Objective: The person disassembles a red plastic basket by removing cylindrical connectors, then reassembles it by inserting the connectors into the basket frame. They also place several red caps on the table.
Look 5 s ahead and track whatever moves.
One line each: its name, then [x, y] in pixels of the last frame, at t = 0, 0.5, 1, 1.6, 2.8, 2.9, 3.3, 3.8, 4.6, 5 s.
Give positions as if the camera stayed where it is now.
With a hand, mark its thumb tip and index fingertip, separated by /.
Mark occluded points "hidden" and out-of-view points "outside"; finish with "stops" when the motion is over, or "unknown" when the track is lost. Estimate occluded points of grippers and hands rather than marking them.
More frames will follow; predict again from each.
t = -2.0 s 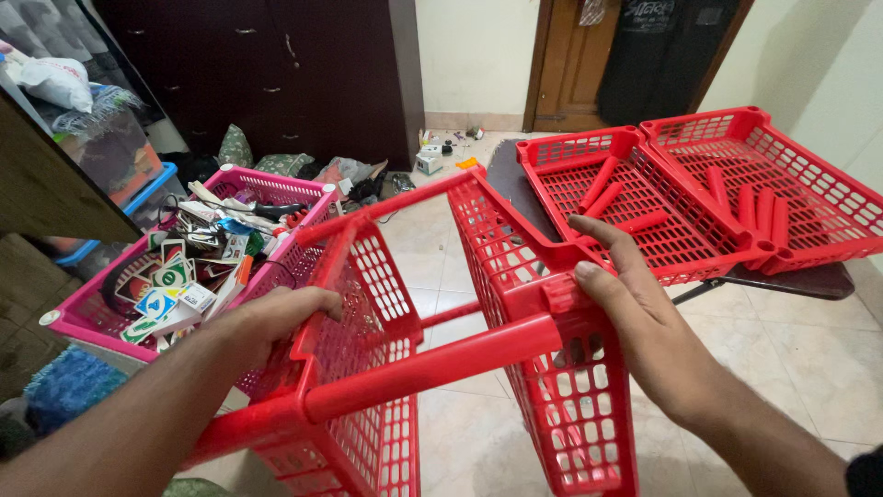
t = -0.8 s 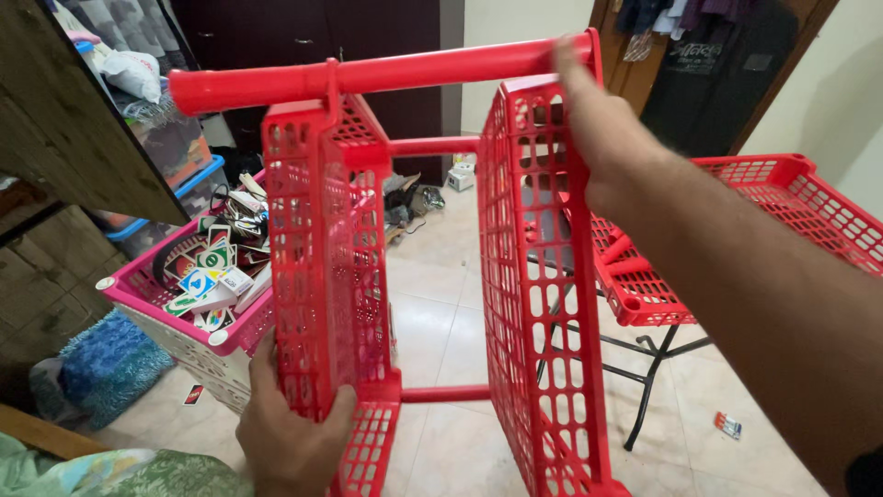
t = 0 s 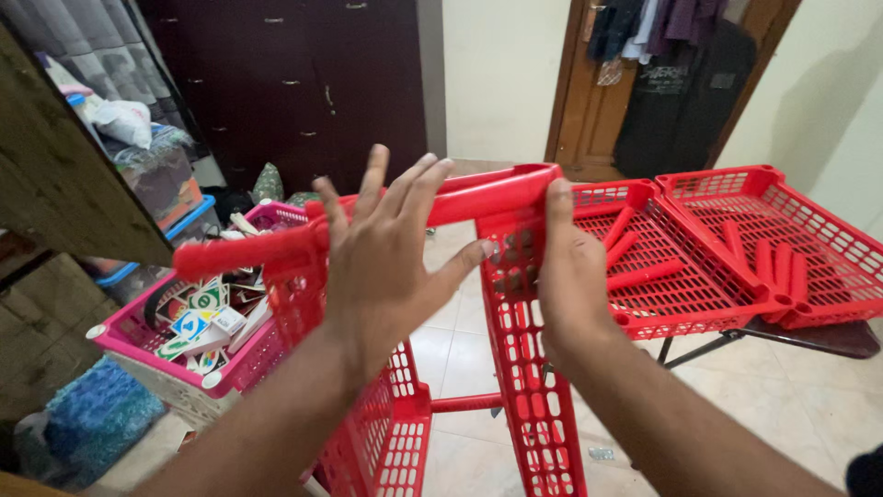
red plastic basket tray: [531, 338] [538, 323] [538, 335] [511, 359] [526, 391] [523, 392] [527, 386] [527, 368] [567, 372] [575, 362]
red plastic basket tray with legs: [352, 387] [374, 352] [376, 364] [365, 368] [383, 385] [383, 390] [386, 393] [390, 392] [397, 390] [416, 367]
red cylindrical connector tube: [476, 178] [455, 173] [466, 191] [464, 204] [474, 251] [472, 253] [469, 250] [469, 243] [494, 244] [505, 222]
red cylindrical connector tube: [448, 206] [442, 232] [438, 246] [425, 301] [466, 338] [467, 342] [459, 347] [453, 360] [429, 341] [463, 360]
red cylindrical connector tube: [466, 403] [483, 380] [483, 399] [457, 395] [474, 450] [471, 447] [480, 442] [483, 423] [505, 439] [526, 410]
left hand: [495, 244]/[444, 151] [422, 278]/[364, 269] [375, 263]/[354, 264] [353, 318]/[341, 302] [523, 368]/[478, 313] [519, 375]/[475, 323] [512, 374]/[451, 341] [504, 388]/[439, 381] [483, 372]/[412, 356] [511, 397]/[465, 368]
right hand: [565, 183]/[515, 232] [571, 202]/[520, 257] [583, 211]/[520, 253] [527, 268]/[505, 300] [541, 303]/[520, 336] [538, 314]/[519, 346] [537, 308]/[515, 337] [535, 327]/[514, 357] [607, 292]/[584, 321] [594, 291]/[568, 318]

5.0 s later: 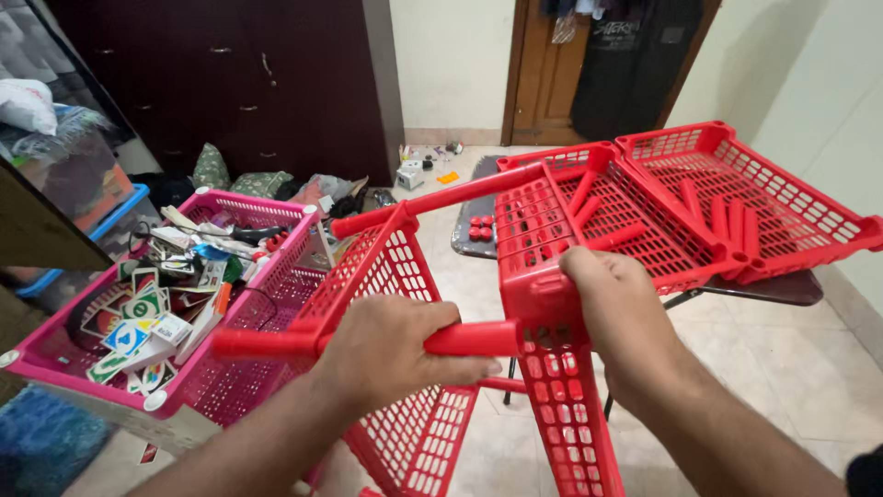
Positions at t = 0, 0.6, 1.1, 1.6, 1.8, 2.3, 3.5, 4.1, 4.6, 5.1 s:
red plastic basket tray: [549, 331] [534, 306] [552, 319] [560, 325] [555, 337] [550, 342] [534, 339] [531, 358] [539, 357] [545, 358]
red plastic basket tray with legs: [386, 352] [378, 369] [382, 359] [392, 367] [393, 373] [399, 383] [350, 370] [336, 365] [360, 378] [371, 379]
red cylindrical connector tube: [469, 191] [426, 191] [441, 217] [451, 223] [447, 240] [447, 249] [448, 219] [455, 236] [462, 236] [462, 251]
red cylindrical connector tube: [435, 340] [442, 421] [490, 445] [484, 411] [491, 391] [490, 440] [423, 377] [431, 447] [353, 483] hidden
red cylindrical connector tube: [502, 384] [479, 344] [499, 378] hidden hidden hidden [458, 408] [435, 395] [466, 382] [478, 396]
left hand: [486, 373]/[438, 347] [439, 316]/[412, 270] [440, 400]/[420, 329] [471, 439]/[459, 404] [487, 429]/[457, 419] [439, 464]/[440, 435] [321, 391]/[336, 322] [303, 438]/[323, 358] [328, 447]/[337, 408] [370, 466]/[375, 435]
right hand: [564, 257]/[539, 286] [563, 320]/[532, 318] [590, 330]/[557, 333] [589, 313]/[563, 327] [575, 323]/[551, 339] [576, 337]/[548, 348] [550, 332]/[536, 299] [533, 231]/[514, 257] [536, 224]/[544, 220] [536, 235]/[542, 230]

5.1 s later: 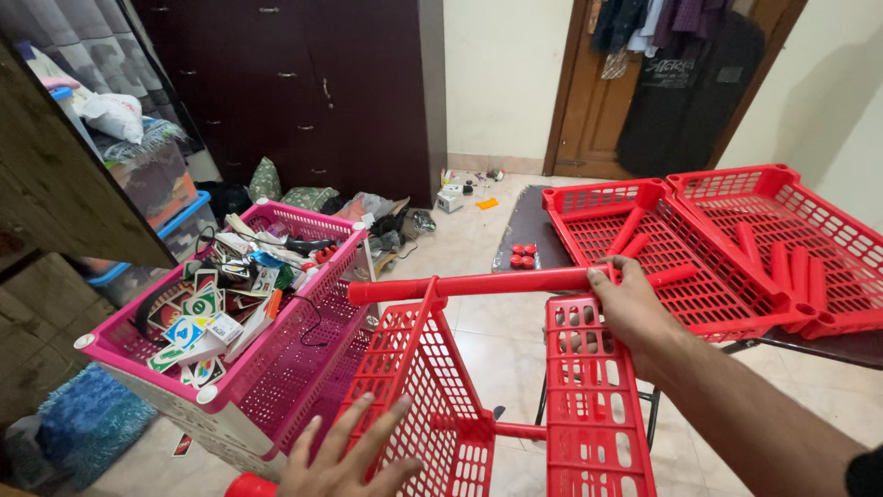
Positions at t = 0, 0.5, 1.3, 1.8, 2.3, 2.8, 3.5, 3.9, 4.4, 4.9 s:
red plastic basket tray: [593, 400] [589, 406] [589, 419] [601, 427] [607, 431] [591, 431] [620, 432] [617, 443] [611, 448] [617, 454]
red plastic basket tray with legs: [414, 400] [414, 416] [410, 421] [409, 430] [432, 444] [423, 448] [443, 454] [437, 456] [433, 457] outside
red cylindrical connector tube: [513, 282] [531, 278] [503, 296] [516, 290] [512, 300] [501, 313] [539, 297] [535, 317] [514, 327] [519, 330]
red cylindrical connector tube: [520, 431] [518, 419] [512, 423] [506, 401] [528, 405] [518, 396] [533, 412] [528, 416] [530, 403] hidden
left hand: [409, 489]/[414, 458] [505, 285]/[485, 259] [483, 331]/[450, 319] [476, 317]/[458, 303] [460, 327]/[455, 317] [448, 342]/[442, 331] [505, 312]/[485, 301] [494, 328]/[488, 319] [468, 343]/[458, 335] [467, 342]/[452, 341]
right hand: [591, 272]/[596, 268] [589, 268]/[589, 262] [567, 282]/[570, 280] [584, 256]/[585, 286] [583, 266]/[577, 285] [564, 283]/[567, 295] [609, 268]/[598, 294] [600, 290]/[595, 309] [597, 294]/[595, 315] [616, 300]/[608, 327]

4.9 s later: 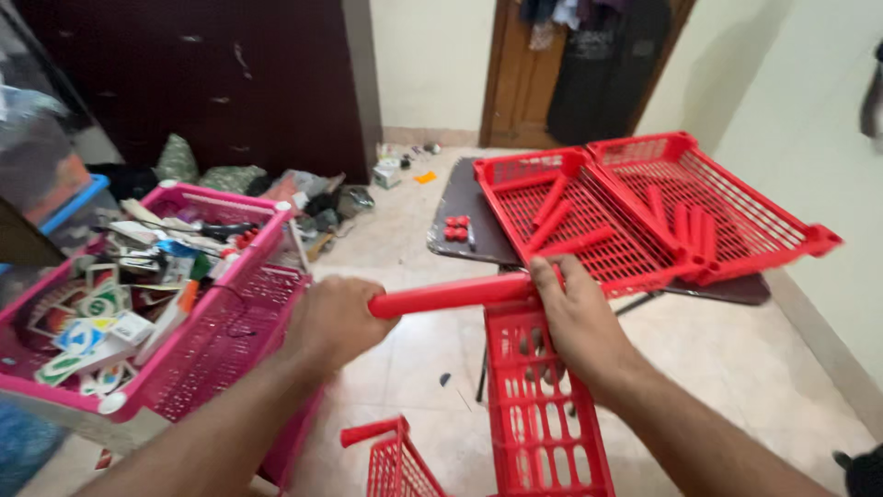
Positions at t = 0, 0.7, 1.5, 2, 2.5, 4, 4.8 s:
red plastic basket tray: [544, 400] [594, 430] [677, 449] [593, 470] [513, 393] [388, 246] [597, 189]
red cylindrical connector tube: [448, 295] [505, 310] [438, 288] [423, 325] [310, 321] [251, 177] [504, 187]
left hand: [396, 314]/[382, 315] [436, 328]/[433, 321] [421, 352]/[387, 361] [445, 352]/[445, 377] [351, 334]/[356, 341] [320, 248]/[319, 228] [520, 228]/[517, 234]
right hand: [535, 255]/[530, 282] [601, 285]/[587, 298] [690, 300]/[671, 318] [532, 395]/[531, 389] [553, 295]/[542, 254] [516, 318]/[582, 314] [651, 278]/[640, 280]

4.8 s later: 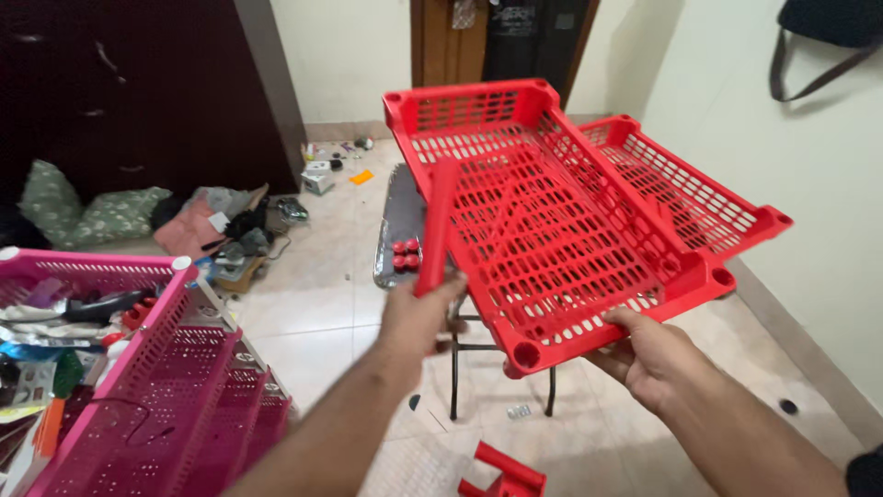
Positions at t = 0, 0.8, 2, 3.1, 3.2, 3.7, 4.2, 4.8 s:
red plastic basket tray: [545, 221] [555, 212] [564, 208] [562, 232] [562, 232] [562, 232] [562, 232] hidden
red plastic basket tray with legs: [508, 479] [508, 479] [508, 479] [508, 479] [508, 479] [508, 479] [508, 479] outside
red cylindrical connector tube: [436, 235] [489, 231] [551, 237] [563, 288] [563, 288] [576, 271] [538, 267] hidden
left hand: [461, 279]/[459, 282] [503, 282]/[500, 279] [533, 283]/[505, 264] [528, 371]/[496, 321] [548, 362]/[514, 312] [548, 307]/[528, 301] [471, 407]/[432, 377] outside
right hand: [611, 311]/[599, 311] [587, 275]/[581, 275] [582, 358]/[564, 379] [587, 437]/[577, 445] [584, 449]/[572, 455] [616, 464]/[602, 470] [606, 478]/[595, 484] outside

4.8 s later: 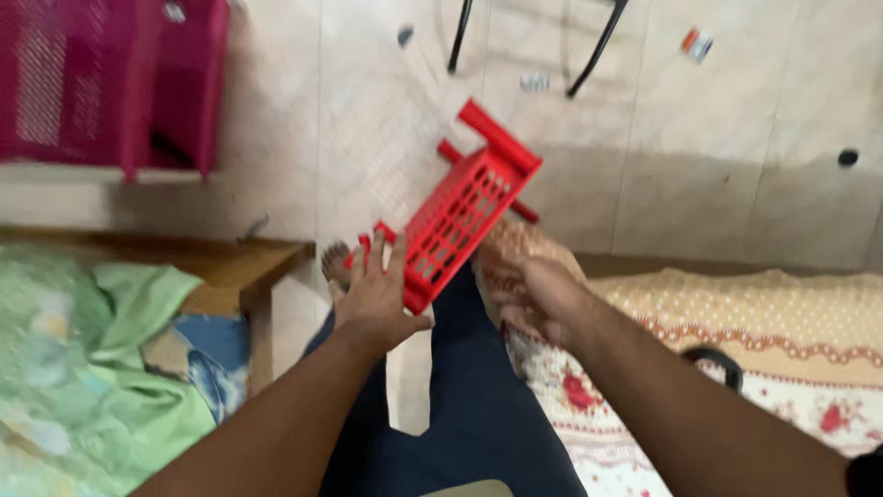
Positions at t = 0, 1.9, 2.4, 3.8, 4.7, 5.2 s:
red plastic basket tray with legs: [453, 221] [372, 185] stops
red cylindrical connector tube: hidden [330, 257] [330, 257] hidden [284, 273] [187, 336]
red cylindrical connector tube: [519, 208] [519, 208] [519, 208] [426, 184] [361, 257] [390, 262]
right hand: [509, 257]/[492, 269] [407, 240]/[407, 230] [411, 249]/[411, 240] [421, 221]/[420, 188] [350, 259]/[349, 269] [369, 322]/[390, 284]

